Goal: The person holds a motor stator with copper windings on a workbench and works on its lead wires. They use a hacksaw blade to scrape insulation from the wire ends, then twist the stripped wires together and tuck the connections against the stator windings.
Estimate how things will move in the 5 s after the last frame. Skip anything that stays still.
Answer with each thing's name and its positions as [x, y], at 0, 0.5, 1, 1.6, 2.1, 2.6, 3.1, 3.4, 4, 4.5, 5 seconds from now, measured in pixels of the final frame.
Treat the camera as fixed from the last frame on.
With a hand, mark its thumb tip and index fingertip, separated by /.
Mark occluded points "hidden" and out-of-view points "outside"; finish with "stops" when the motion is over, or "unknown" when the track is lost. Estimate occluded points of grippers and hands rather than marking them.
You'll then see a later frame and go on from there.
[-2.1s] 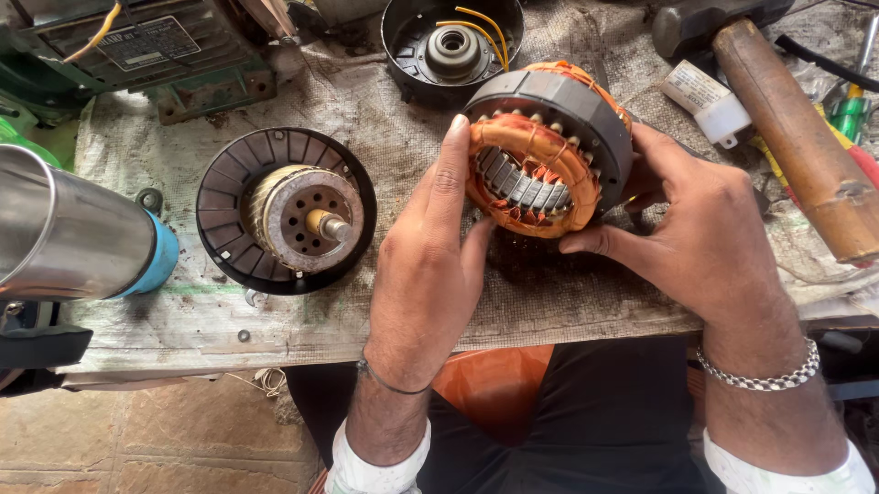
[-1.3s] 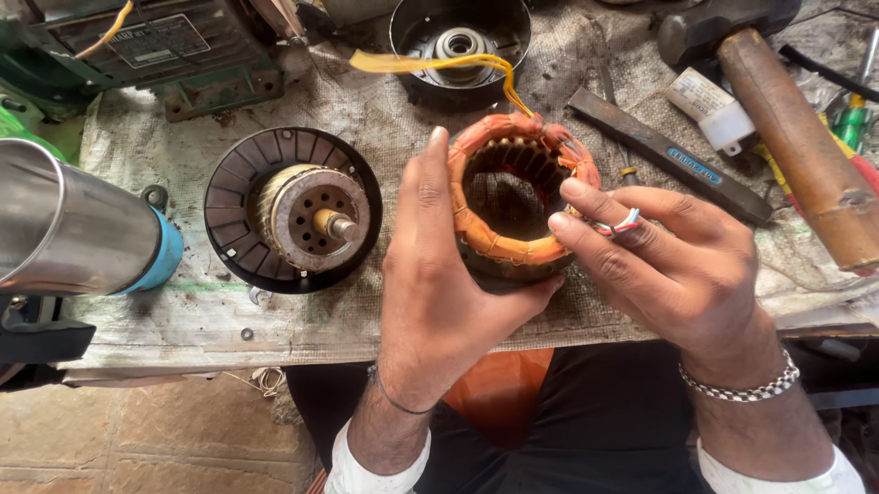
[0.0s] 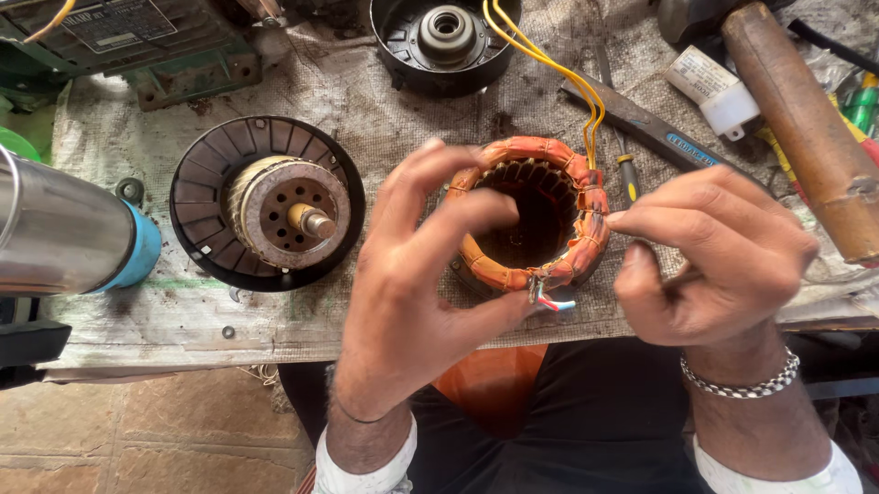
left hand: [521, 289]/[505, 208] [524, 272]/[526, 257] [550, 269]/[532, 254] [541, 305]/[543, 235] [550, 298]/[539, 266] [546, 300]/[528, 277] [543, 297]/[526, 281] [548, 297]/[535, 269] [545, 274]/[536, 262] [541, 259]/[523, 275] [522, 284]/[537, 256]
right hand: [639, 231]/[623, 207] [588, 259]/[578, 227] [558, 281]/[578, 221] [581, 288]/[584, 271] [614, 301]/[613, 283] [602, 324]/[609, 313] [589, 336]/[614, 322] [594, 324]/[612, 305] [579, 287]/[566, 262] [573, 286]/[559, 262] [574, 271]/[573, 271]

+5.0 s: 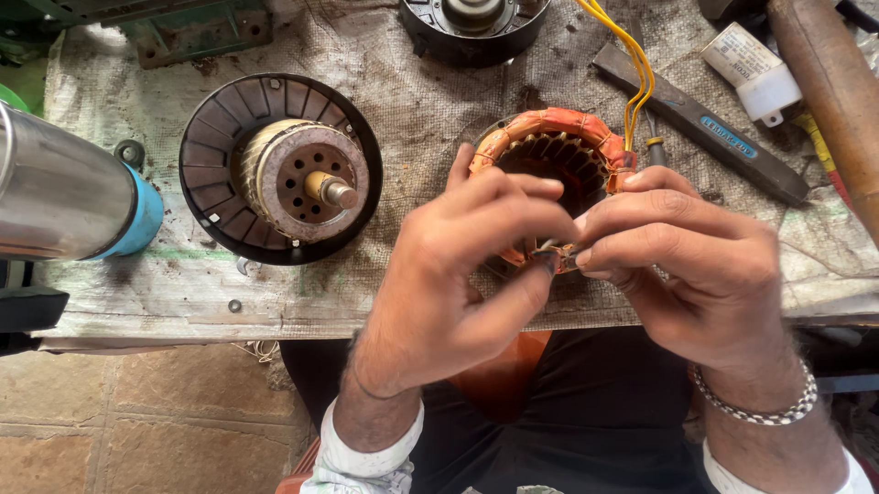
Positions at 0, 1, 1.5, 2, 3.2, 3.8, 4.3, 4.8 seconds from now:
left hand: [542, 269]/[562, 240] [565, 285]/[519, 273] [548, 280]/[520, 270] [556, 290]/[514, 276] [553, 276]/[534, 249] [557, 272]/[556, 235] [550, 265]/[553, 256] [566, 267]/[567, 255]
right hand: [591, 258]/[592, 257] [588, 250]/[595, 248] [587, 259]/[603, 253] [595, 250]/[603, 248] [598, 253]/[595, 220] [588, 233]/[587, 222] [599, 224]/[619, 206] [598, 225]/[612, 206]

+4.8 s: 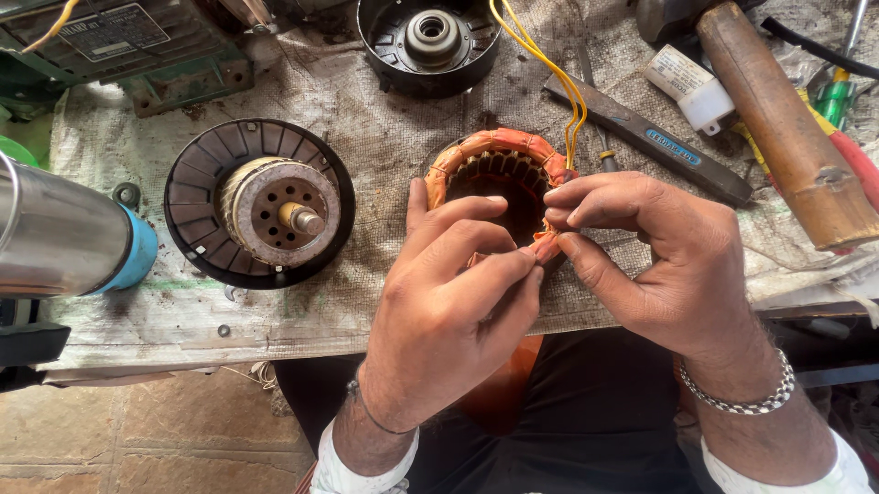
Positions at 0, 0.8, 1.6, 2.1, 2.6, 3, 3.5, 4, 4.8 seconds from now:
left hand: [535, 275]/[534, 264] [523, 251]/[514, 253] [522, 258]/[509, 247] [519, 236]/[507, 248] [518, 225]/[504, 250] [530, 249]/[506, 257] [506, 244]/[492, 253] [498, 256]/[490, 253] [493, 270]/[490, 255]
right hand: [564, 234]/[575, 215] [561, 244]/[566, 228] [546, 258]/[559, 233] [538, 256]/[552, 234] [540, 254]/[547, 238] [625, 234]/[646, 210] [859, 155]/outside outside [860, 248]/outside

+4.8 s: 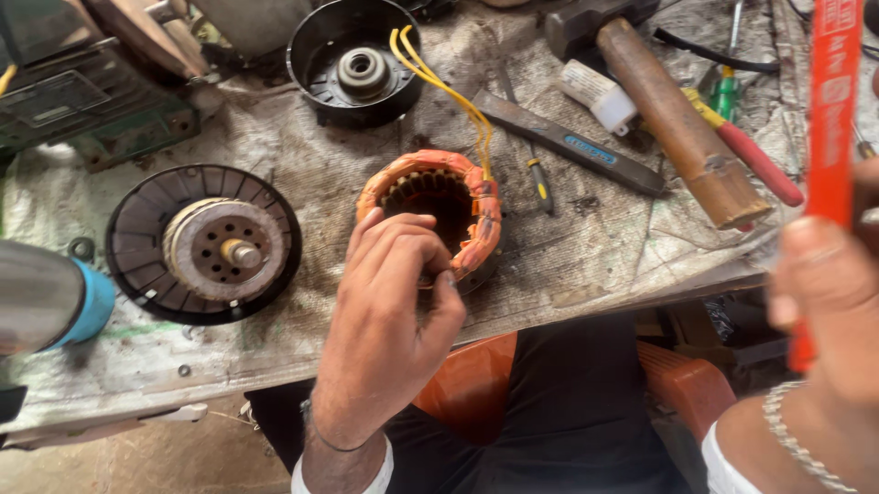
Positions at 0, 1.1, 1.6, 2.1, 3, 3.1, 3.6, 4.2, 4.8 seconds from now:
copper-wound motor stator with lead wires: [429, 217] [441, 215] [443, 213] [442, 206] [440, 197] stops
red hacksaw blade: [832, 117] [438, 169] [454, 168] [482, 164] [496, 173] [494, 175] [495, 157] [575, 168] [461, 125]
left hand: [446, 279]/[440, 265] [464, 276]/[458, 270] [462, 275]/[458, 271] [478, 270]/[471, 251] [487, 254]/[483, 234] [486, 253]/[484, 235] [485, 251]/[484, 245] [482, 249]/[485, 221] [499, 251]/[496, 242]
right hand: [774, 219]/[793, 177] [498, 303]/[494, 225] [499, 307]/[509, 228] [496, 319]/[519, 243] [510, 333]/[530, 250] [514, 335]/[534, 252] [518, 327]/[528, 247] [567, 343]/[613, 256] [534, 225]/[516, 179]

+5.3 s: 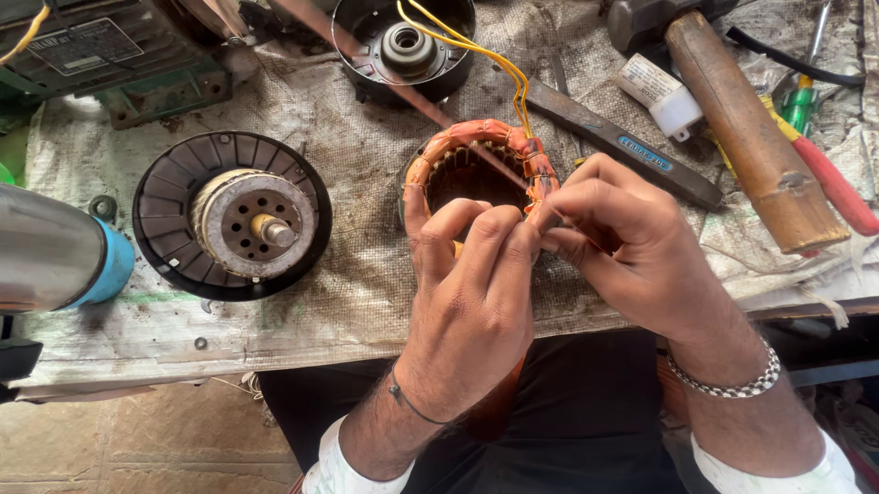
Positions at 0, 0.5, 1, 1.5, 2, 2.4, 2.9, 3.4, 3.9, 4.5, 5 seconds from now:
red hacksaw blade: [437, 115] [518, 126] [500, 152] [504, 162] [498, 187] [516, 159] [507, 156] [503, 170] [505, 152] stops
left hand: [514, 249]/[537, 207] [530, 251]/[529, 234] [534, 252]/[535, 246] [530, 257]/[531, 238] [523, 256]/[534, 238] [526, 256]/[530, 240] [528, 258]/[530, 240] [528, 260]/[535, 246] [528, 261]/[534, 245] [523, 256]/[528, 251] [523, 255]/[528, 246]
right hand: [545, 241]/[542, 214] [563, 241]/[556, 168] [545, 252]/[541, 189] [550, 252]/[537, 195] [550, 255]/[535, 208] [558, 246]/[548, 192] [550, 250]/[541, 198] [548, 255]/[536, 204] [553, 247]/[546, 192] [545, 250]/[534, 199] [548, 248]/[539, 197]

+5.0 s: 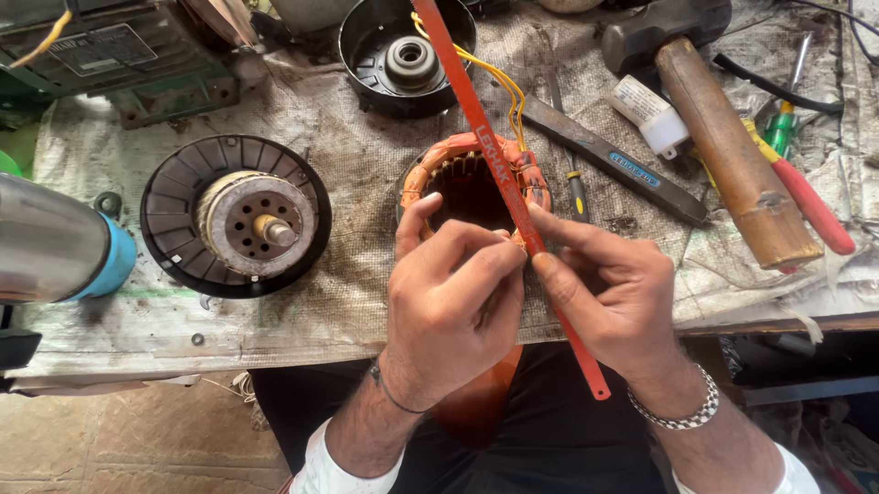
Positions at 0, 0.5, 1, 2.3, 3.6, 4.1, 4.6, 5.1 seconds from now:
red hacksaw blade: [499, 167] [575, 130] [586, 122] [607, 139] stops
left hand: [515, 264]/[519, 255] [534, 244]/[519, 225] [507, 216]/[506, 218] [509, 233]/[498, 232] [499, 263]/[509, 230] [501, 277]/[533, 237] [494, 268]/[518, 237] [494, 268]/[526, 235]
right hand: [540, 258]/[532, 209] [574, 224]/[586, 171] [577, 211]/[603, 146] [531, 259]/[540, 256] [544, 272]/[549, 265] [532, 280]/[541, 274] [524, 277]/[542, 262] [526, 267]/[541, 254]

